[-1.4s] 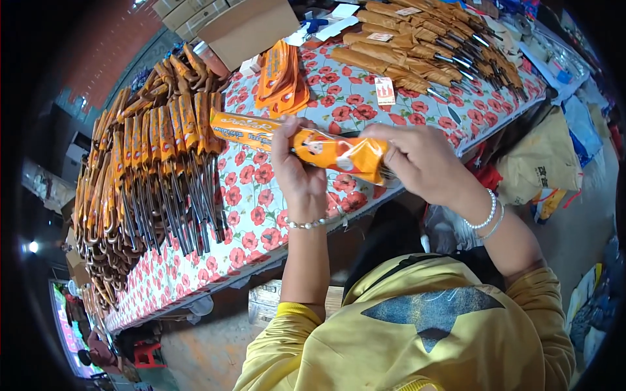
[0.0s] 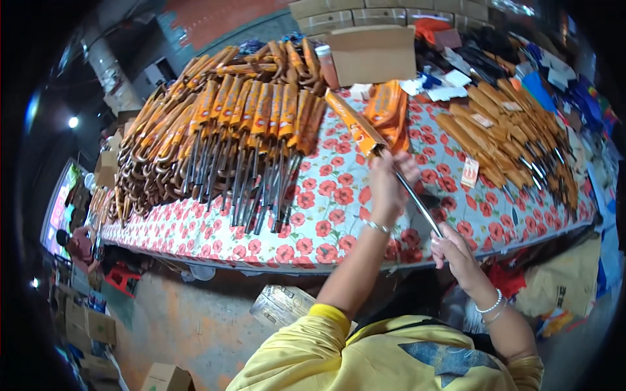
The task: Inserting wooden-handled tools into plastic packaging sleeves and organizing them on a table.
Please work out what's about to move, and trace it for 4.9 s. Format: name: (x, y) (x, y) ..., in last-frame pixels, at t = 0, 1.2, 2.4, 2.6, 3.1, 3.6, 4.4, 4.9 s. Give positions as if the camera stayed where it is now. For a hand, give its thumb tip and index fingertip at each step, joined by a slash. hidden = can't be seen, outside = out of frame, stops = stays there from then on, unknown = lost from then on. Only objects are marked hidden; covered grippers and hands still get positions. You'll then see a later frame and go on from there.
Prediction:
folded umbrella in orange sleeve: (368, 140) (259, 105) (191, 123) (198, 112) (198, 112) (198, 112) (198, 112) hidden
orange printed plastic sleeve: (385, 106) (385, 106) (385, 106) (385, 106) (385, 106) (382, 103) (445, 159) (451, 183)
brown folded umbrella with tag: (471, 150) (471, 150) (471, 150) (471, 150) (471, 150) (471, 150) (471, 150) (477, 178)
left hand: (378, 148)/(391, 154) (257, 141)/(259, 138) (191, 144)/(189, 147) (191, 130)/(183, 128) (372, 129)/(369, 117) (372, 117)/(370, 116) (437, 220)/(436, 210) (411, 149)/(423, 169)
right hand: (435, 239)/(431, 245) (433, 240)/(429, 223) (435, 245)/(432, 222) (435, 246)/(431, 225) (430, 241)/(426, 223) (427, 242)/(423, 225) (499, 187)/(506, 170) (522, 223)/(515, 229)

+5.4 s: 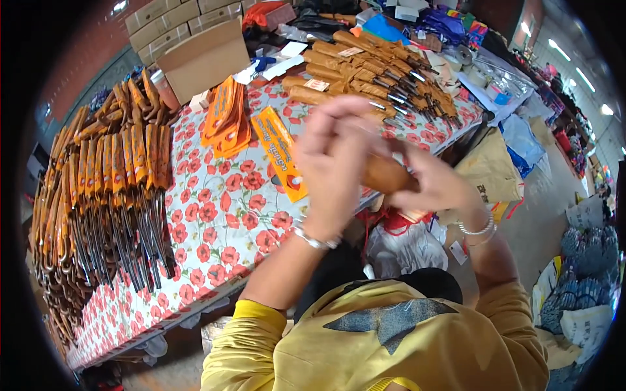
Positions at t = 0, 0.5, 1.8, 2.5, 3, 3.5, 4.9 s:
orange printed plastic sleeve: (280, 152) (280, 152) (289, 158) (282, 133) (281, 122) (254, 116) (185, 150)
brown folded umbrella with tag: (383, 174) (373, 156) (366, 210) (369, 208) (365, 201) (356, 188) (299, 182)
left hand: (361, 125)/(358, 98) (371, 108)/(366, 91) (313, 191)/(318, 184) (317, 181)/(316, 175) (311, 171)/(303, 165) (325, 182)/(326, 169) (238, 148)/(246, 143)
right hand: (397, 184)/(392, 148) (354, 172)/(357, 149) (349, 218)/(341, 190) (351, 211)/(353, 187) (346, 205)/(349, 179) (335, 192)/(337, 167) (369, 217)/(359, 200)

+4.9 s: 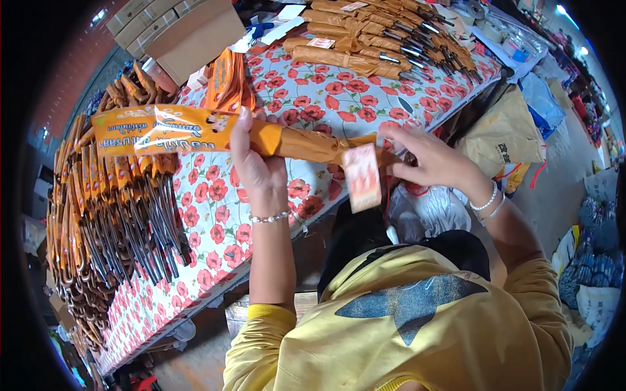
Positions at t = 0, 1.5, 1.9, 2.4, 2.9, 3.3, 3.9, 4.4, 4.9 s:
orange printed plastic sleeve: (181, 132) (218, 150) (220, 150) (216, 151) (208, 149) (226, 131) (272, 117) (272, 154) (193, 156)
brown folded umbrella with tag: (313, 147) (310, 155) (306, 158) (301, 157) (297, 156) (297, 152) (303, 135) (291, 158) (217, 157)
left hand: (238, 119)/(247, 112) (260, 130)/(268, 133) (262, 133)/(270, 135) (257, 135)/(265, 135) (254, 134)/(264, 132) (294, 133)/(303, 133) (294, 142)/(311, 125) (244, 132)/(253, 137) (176, 138)/(187, 138)
right hand: (394, 181)/(380, 161) (334, 158)/(321, 135) (330, 162)/(312, 138) (325, 173)/(321, 149) (318, 167)/(323, 147) (315, 159)/(323, 136) (345, 174)/(340, 181) (346, 179)/(347, 138) (389, 195)/(382, 178)

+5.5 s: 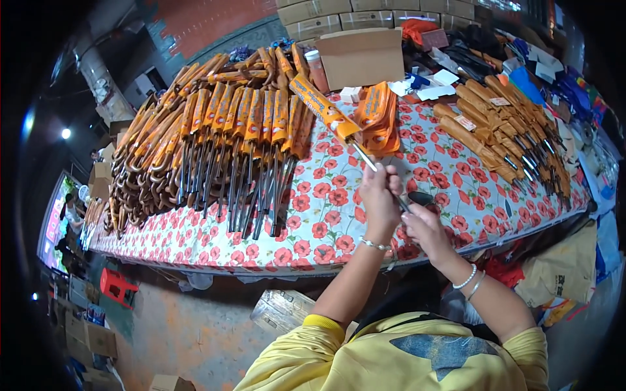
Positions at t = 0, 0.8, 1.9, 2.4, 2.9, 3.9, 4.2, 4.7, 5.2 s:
orange printed plastic sleeve: (324, 108) (314, 124) (317, 97) (310, 123) (313, 127) stops
brown folded umbrella with tag: (337, 121) (312, 136) (314, 110) (309, 133) stops
orange printed plastic sleeve: (375, 106) (375, 106) (375, 106) (375, 106) (375, 106) (395, 106) (438, 168) (433, 188) (433, 188)
brown folded umbrella with tag: (479, 149) (479, 149) (479, 149) (479, 149) (479, 149) (479, 149) (479, 149) (464, 182) (508, 226)
left hand: (370, 160)/(377, 160) (306, 166)/(304, 164) (296, 157)/(299, 153) (307, 165)/(307, 170) (308, 155)/(306, 156) (411, 154)/(404, 152) (448, 224)/(441, 219) (409, 152)/(411, 156) (525, 230)/(523, 198)
right hand: (407, 218)/(402, 216) (458, 233)/(455, 228) (444, 235)/(440, 223) (440, 233)/(436, 224) (436, 240)/(432, 226) (445, 235)/(442, 220) (504, 188)/(512, 172) (505, 235)/(509, 222) (490, 266)/(496, 211)

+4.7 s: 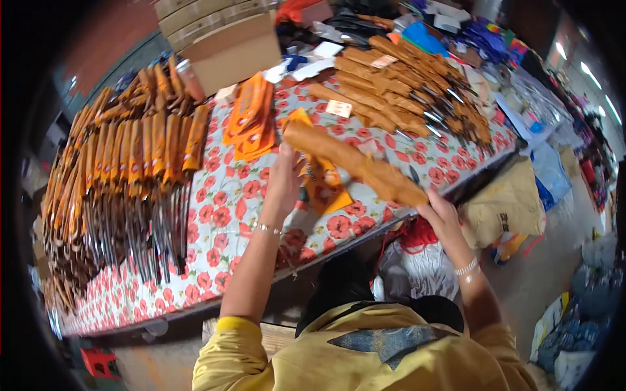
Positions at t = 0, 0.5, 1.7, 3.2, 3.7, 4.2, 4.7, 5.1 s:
orange printed plastic sleeve: (321, 174) (321, 174) (321, 174) (320, 165) (327, 167) (334, 161) (315, 161) (318, 167)
brown folded umbrella with tag: (357, 163) (382, 253) (378, 165) (400, 234) (400, 236) (405, 237) (412, 240) (412, 241)
left hand: (288, 144)/(295, 146) (426, 233)/(414, 192) (356, 113)/(361, 99) (350, 202)/(348, 205) (348, 206)/(348, 206) stops
right hand: (423, 208)/(426, 191) (401, 259)/(397, 193) (362, 177)/(368, 159) (376, 239)/(366, 210) (375, 242)/(365, 211) (380, 235)/(380, 208) (388, 236)/(395, 214) (385, 237)/(394, 216)

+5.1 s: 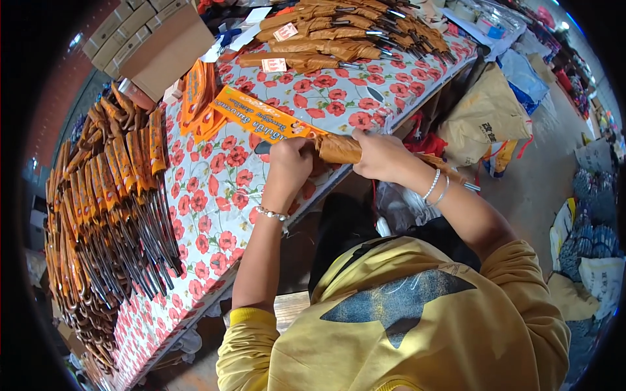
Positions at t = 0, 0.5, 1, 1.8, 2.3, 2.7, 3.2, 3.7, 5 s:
orange printed plastic sleeve: (266, 119) (257, 112) (244, 137) (245, 168) (250, 167) (250, 153) (249, 159) (212, 179) (201, 164)
brown folded umbrella with tag: (386, 156) (388, 157) (378, 158) (356, 151) (343, 140) (337, 130) (347, 120) (297, 153) (291, 165)
left hand: (308, 150)/(309, 146) (315, 134)/(312, 132) (303, 127)/(299, 126) (295, 129)/(308, 121) (294, 134)/(307, 122) (326, 141)/(326, 128) (321, 136)/(308, 125) (245, 132)/(242, 128) (248, 144)/(252, 141)
right hand: (359, 164)/(361, 141) (359, 164)/(362, 142) (353, 166)/(354, 142) (338, 163)/(342, 148) (335, 156)/(342, 146) (330, 154)/(339, 147) (317, 139)/(314, 110) (308, 154)/(285, 109) (338, 178)/(319, 146)

